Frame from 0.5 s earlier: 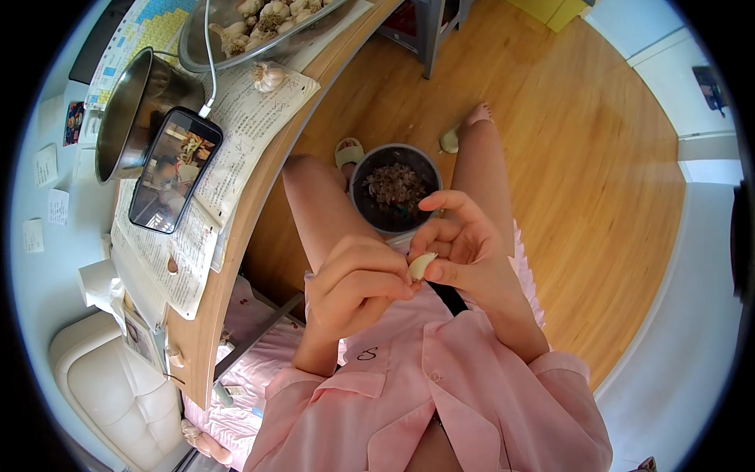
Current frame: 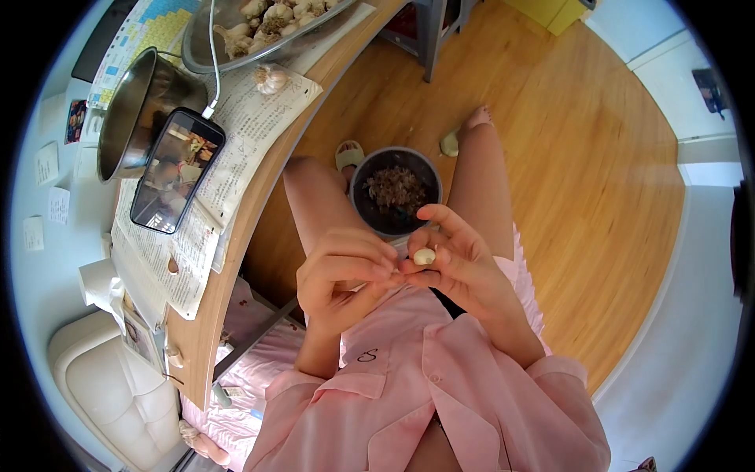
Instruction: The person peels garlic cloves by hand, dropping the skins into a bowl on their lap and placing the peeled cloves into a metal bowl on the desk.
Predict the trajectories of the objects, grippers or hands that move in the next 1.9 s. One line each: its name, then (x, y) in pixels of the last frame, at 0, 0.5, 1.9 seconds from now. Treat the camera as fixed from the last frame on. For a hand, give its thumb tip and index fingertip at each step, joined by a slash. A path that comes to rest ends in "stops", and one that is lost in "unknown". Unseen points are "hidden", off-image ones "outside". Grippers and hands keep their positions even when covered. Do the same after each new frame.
pale garlic clove: (423, 256) (402, 272) (282, 183)
left hand: (406, 274)/(384, 269) (385, 280)/(380, 282) (394, 167)/(400, 164)
right hand: (440, 251)/(417, 213) (416, 269)/(399, 230) (271, 170)/(284, 169)

